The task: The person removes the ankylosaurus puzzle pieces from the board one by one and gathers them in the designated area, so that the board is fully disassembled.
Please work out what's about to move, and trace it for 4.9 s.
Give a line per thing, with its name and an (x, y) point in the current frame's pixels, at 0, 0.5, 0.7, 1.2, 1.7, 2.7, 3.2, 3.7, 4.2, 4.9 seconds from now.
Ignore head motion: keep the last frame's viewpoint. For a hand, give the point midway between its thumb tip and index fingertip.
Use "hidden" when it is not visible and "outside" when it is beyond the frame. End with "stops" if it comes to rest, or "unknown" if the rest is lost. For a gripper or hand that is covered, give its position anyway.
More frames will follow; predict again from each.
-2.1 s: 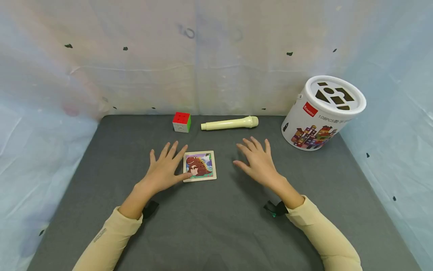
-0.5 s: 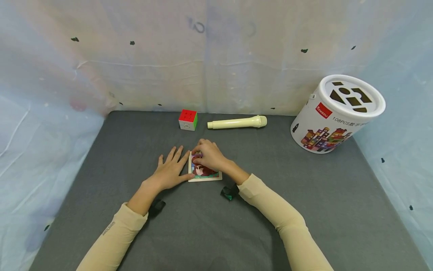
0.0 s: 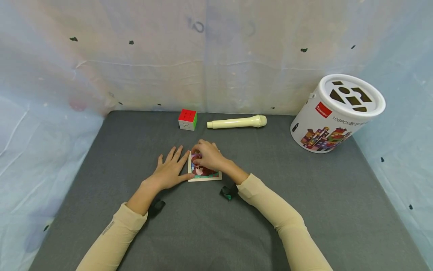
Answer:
purple and brown corner puzzle piece: (195, 157) (194, 157) (195, 157) (195, 156) (194, 156) (194, 156) (212, 150) (226, 154) stops
right hand: (189, 158) (188, 158) (188, 157) (188, 158) (187, 157) (188, 155) (206, 148) (221, 152) stops

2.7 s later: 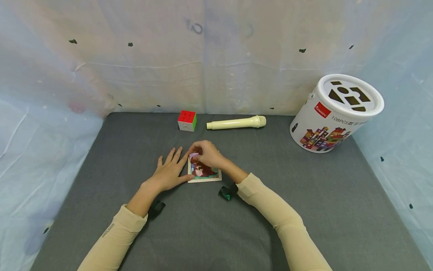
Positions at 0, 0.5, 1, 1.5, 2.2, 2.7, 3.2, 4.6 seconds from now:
purple and brown corner puzzle piece: (194, 157) (211, 151) (226, 154) (226, 154) (226, 154) (226, 155) (226, 155) hidden
right hand: (188, 156) (205, 149) (221, 153) (219, 153) (219, 154) (220, 155) (220, 155) (195, 161)

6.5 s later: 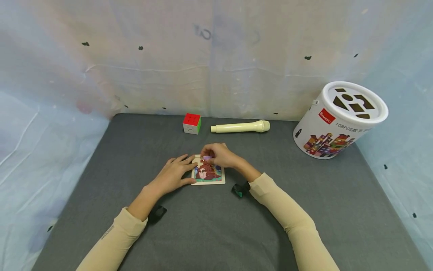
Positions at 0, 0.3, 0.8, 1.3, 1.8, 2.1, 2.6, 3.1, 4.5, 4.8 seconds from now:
purple and brown edge puzzle piece: (206, 159) (207, 158) (216, 157) (240, 157) (243, 159) (243, 159) (244, 159) (243, 159) hidden hidden
right hand: (200, 160) (201, 158) (211, 156) (234, 156) (238, 158) (238, 158) (239, 159) (238, 159) (218, 161) (211, 164)

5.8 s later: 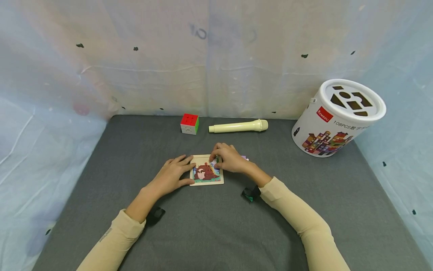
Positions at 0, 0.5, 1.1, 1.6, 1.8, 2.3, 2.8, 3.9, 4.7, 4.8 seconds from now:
purple, white and green corner puzzle piece: (214, 160) (214, 160) (219, 155) (245, 152) (250, 155) (252, 158) stops
right hand: (209, 165) (208, 162) (213, 156) (239, 152) (245, 154) (249, 158) stops

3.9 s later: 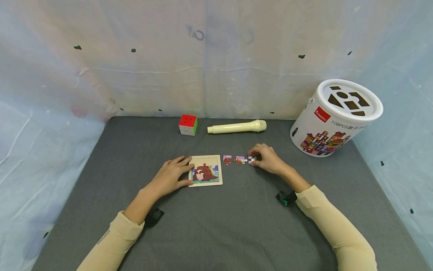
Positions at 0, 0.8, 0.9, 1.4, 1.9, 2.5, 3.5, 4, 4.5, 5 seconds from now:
right hand: (246, 161) (246, 161) (246, 161) (215, 162) (193, 169) (193, 171) (192, 170) stops

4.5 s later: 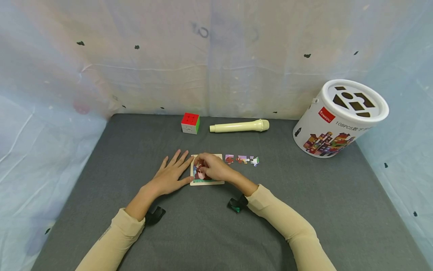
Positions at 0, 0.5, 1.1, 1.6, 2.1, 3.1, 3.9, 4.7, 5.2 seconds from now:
dinosaur head puzzle piece: (198, 169) (199, 168) (201, 165) (228, 165) (229, 168) stops
right hand: (194, 167) (195, 166) (197, 162) (223, 162) (226, 168) (226, 170) (225, 170) (225, 170) (223, 168)

